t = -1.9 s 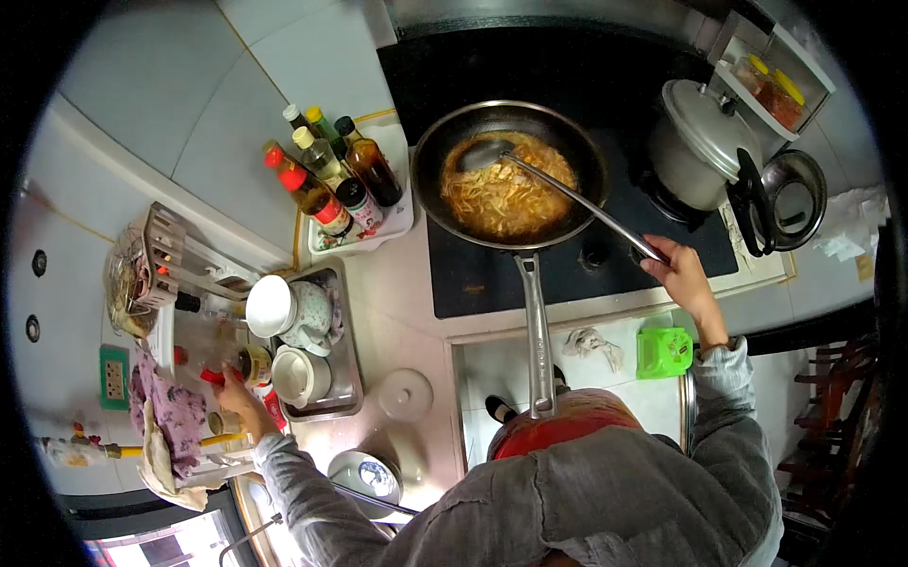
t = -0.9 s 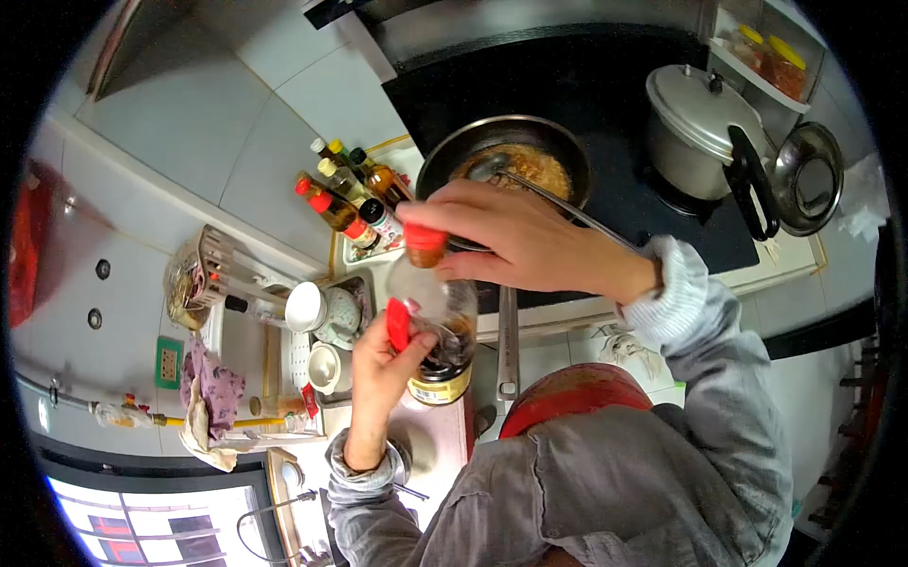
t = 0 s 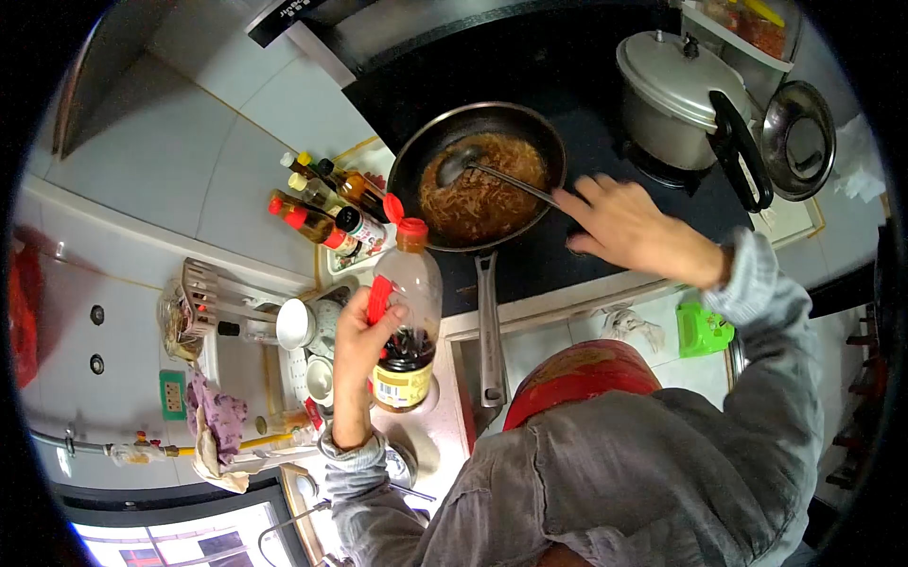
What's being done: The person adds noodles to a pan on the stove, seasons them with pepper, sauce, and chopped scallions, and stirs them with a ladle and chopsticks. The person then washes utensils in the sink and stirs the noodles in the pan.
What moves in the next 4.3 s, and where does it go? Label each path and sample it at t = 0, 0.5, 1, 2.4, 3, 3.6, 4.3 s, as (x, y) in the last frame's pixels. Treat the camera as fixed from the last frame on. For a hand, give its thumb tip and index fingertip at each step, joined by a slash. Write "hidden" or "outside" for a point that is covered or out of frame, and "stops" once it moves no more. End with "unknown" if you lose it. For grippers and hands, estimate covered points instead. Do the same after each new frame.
long steel ladle: (516, 184) (561, 178) (575, 209) (576, 227) (575, 230) (573, 230) (546, 191)
large soy sauce bottle with red cap and handle: (406, 315) (392, 263) (395, 260) (390, 271) (392, 273) (394, 268) (274, 311)
left hand: (402, 310)/(395, 295) (410, 237)/(404, 231) (418, 235)/(412, 225) (409, 249)/(400, 241) (412, 248)/(405, 239) (410, 239)/(404, 231) (267, 313)/(252, 306)
right hand: (574, 237)/(557, 193) (640, 261)/(616, 216) (668, 287)/(635, 251) (674, 302)/(638, 266) (674, 306)/(638, 270) (677, 304)/(640, 271) (631, 267)/(611, 222)

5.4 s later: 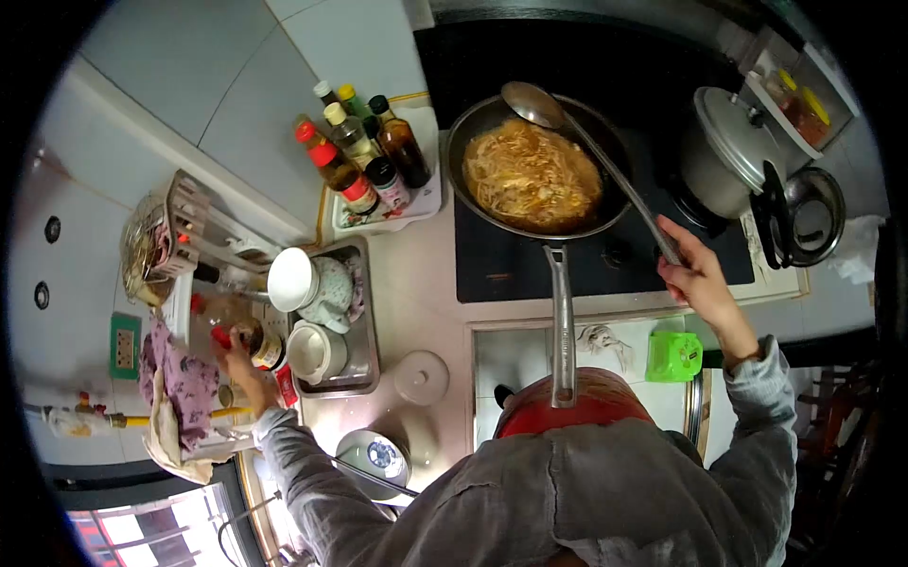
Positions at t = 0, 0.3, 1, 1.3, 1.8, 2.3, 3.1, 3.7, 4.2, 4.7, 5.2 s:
long steel ladle: (603, 160) (592, 187) (608, 220) (649, 205) (621, 200) hidden hidden hidden hidden (645, 243) (645, 243)
left hand: (238, 331)/(226, 336) (227, 335)/(223, 334) (221, 348)/(214, 333) (220, 351)/(217, 342) (261, 377)/(245, 381) outside outside outside outside outside outside
right hand: (666, 272)/(660, 221) (651, 286)/(639, 230) (687, 365)/(682, 301) (685, 331)/(689, 276) (663, 287)/(661, 246) (650, 381)/(641, 368) outside outside outside outside outside

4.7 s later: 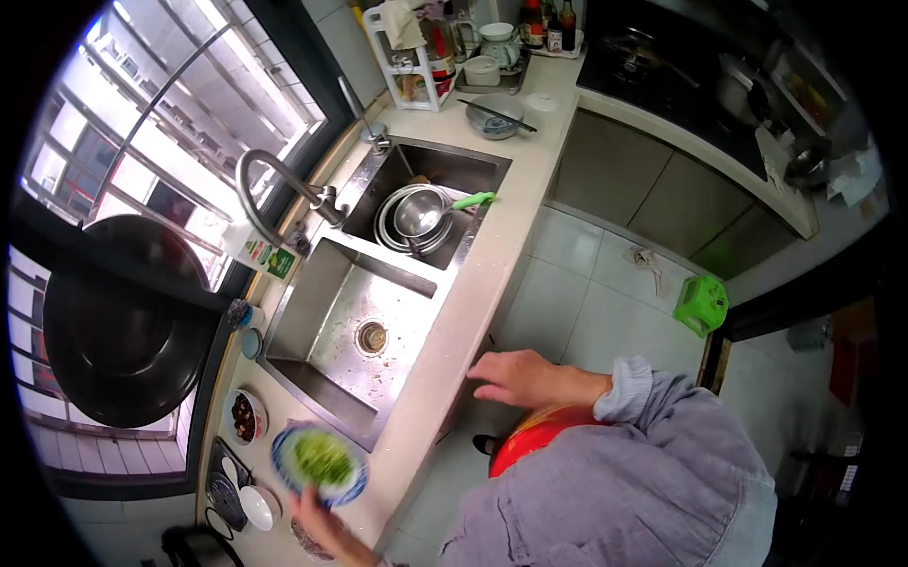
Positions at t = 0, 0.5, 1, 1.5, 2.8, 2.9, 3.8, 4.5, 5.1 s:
blue-and-white bowl of chopped scallions: (319, 462) (627, 219) (644, 91) (653, 39) (666, 25) (665, 25) (678, 26) (659, 22) (615, 75)
left hand: (312, 487)/(300, 474) (581, 216)/(583, 204) (650, 106)/(662, 91) (653, 38)/(654, 35) (657, 31)/(659, 28) (656, 36)/(659, 33) (628, 14)/(630, 12) (620, 26)/(614, 21) (590, 106)/(578, 103)
right hand: (481, 391)/(477, 372) (653, 203)/(623, 199) (666, 106)/(651, 103) (672, 52)/(661, 51) (676, 38)/(669, 39) (675, 38)/(667, 39) (691, 45)/(686, 41) (677, 43)/(674, 41) (624, 90)/(610, 93)

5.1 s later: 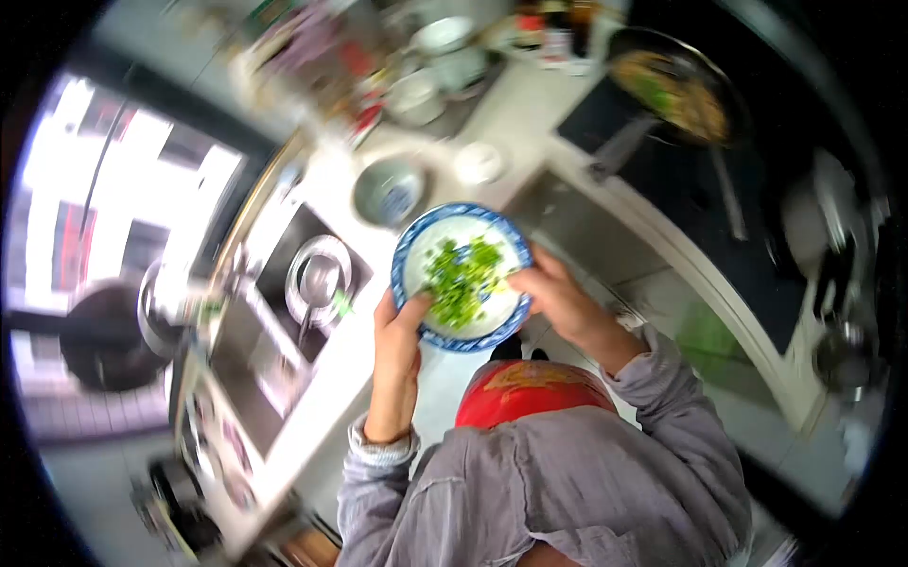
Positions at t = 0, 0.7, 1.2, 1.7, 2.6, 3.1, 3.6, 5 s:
long steel ladle: (721, 170) (721, 170) (721, 170) (721, 170) (710, 102) (710, 114) (741, 121) (761, 121)
blue-and-white bowl of chopped scallions: (461, 276) (260, 451) (250, 478) stops
left hand: (426, 296)/(423, 273) (269, 469)/(265, 462) (257, 489)/(260, 485) (256, 463)/(262, 461) (519, 177)/(524, 175) (629, 128)/(631, 136) (627, 126)/(629, 125) (595, 121)/(604, 131)
right hand: (512, 272)/(498, 256) (265, 453)/(265, 440) (256, 476)/(260, 466) (294, 413)/(292, 400) (729, 180)/(730, 151) (736, 218)/(739, 186) (761, 201)/(762, 174) (782, 205)/(784, 182)

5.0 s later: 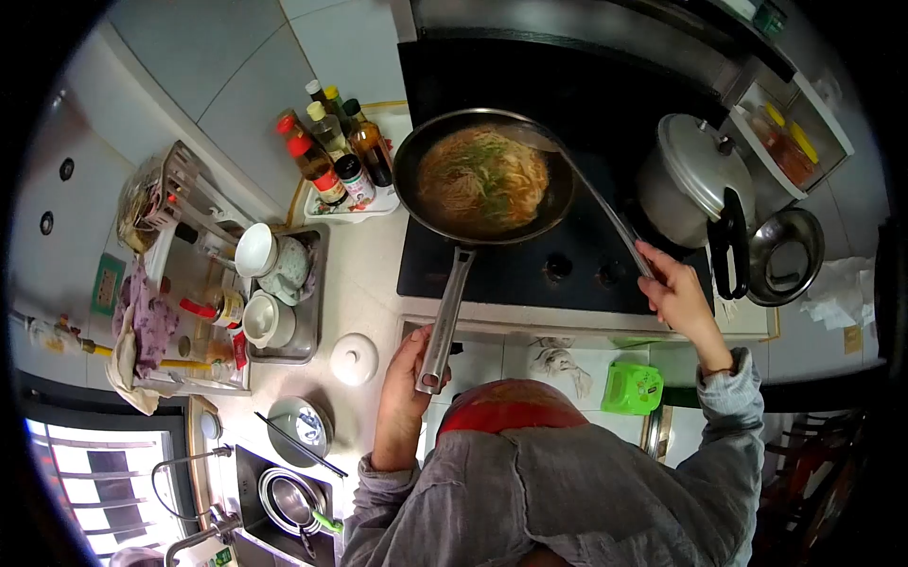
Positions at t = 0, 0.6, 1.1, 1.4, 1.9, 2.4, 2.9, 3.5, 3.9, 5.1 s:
long steel ladle: (590, 189) (531, 186) (499, 220) (502, 227) stops
pair of black chopsticks: (301, 444) (301, 444) (286, 436) (312, 371) (313, 384) (488, 351) (483, 315) (583, 157) (555, 156) (701, 371)
left hand: (419, 334)/(433, 328) (362, 398)/(358, 391) (296, 440)/(270, 426) (326, 382)/(306, 355) (329, 405)/(318, 391) (462, 384)/(463, 365) (469, 289)/(480, 287) (392, 301)/(405, 288) (287, 410)/(286, 399) (458, 163)/(453, 161)
right hand: (645, 285)/(639, 249) (592, 272)/(583, 235) (532, 314)/(529, 266) (530, 322)/(528, 270) (579, 286)/(572, 260) (486, 361)/(474, 356) (527, 385)/(516, 375) (598, 141)/(601, 143) (569, 133)/(569, 142) (754, 250)/(745, 263)

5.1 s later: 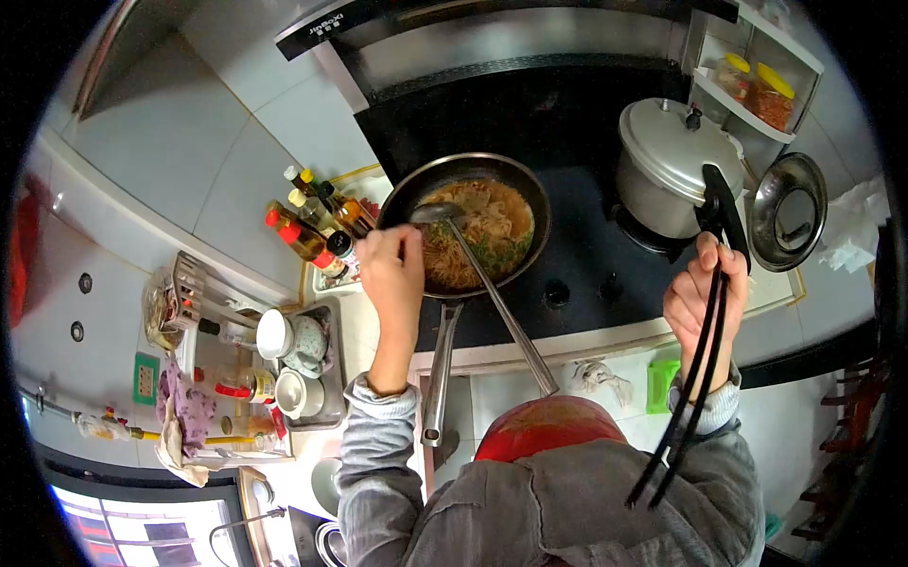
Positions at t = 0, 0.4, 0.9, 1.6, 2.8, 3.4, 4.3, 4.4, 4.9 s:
long steel ladle: (485, 281) (485, 281) (485, 281) (532, 221) (503, 254) (455, 457) hidden hidden hidden
pair of black chopsticks: (688, 390) (630, 286) (443, 390) (379, 445) (392, 467) outside outside outside outside
faucet lever handle: outside outside outside outside outside outside outside (274, 566) (270, 550)
left hand: (412, 237)/(406, 236) (399, 252)/(395, 239) (433, 412)/(427, 384) (398, 456)/(389, 449) (417, 480)/(400, 475) outside outside outside outside
right hand: (725, 246)/(714, 265) (678, 229)/(668, 244) (471, 394)/(457, 363) (589, 294)/(577, 259) (573, 311)/(557, 285) (460, 553)/(451, 549) outside outside/(268, 566) (268, 559)/(270, 554)

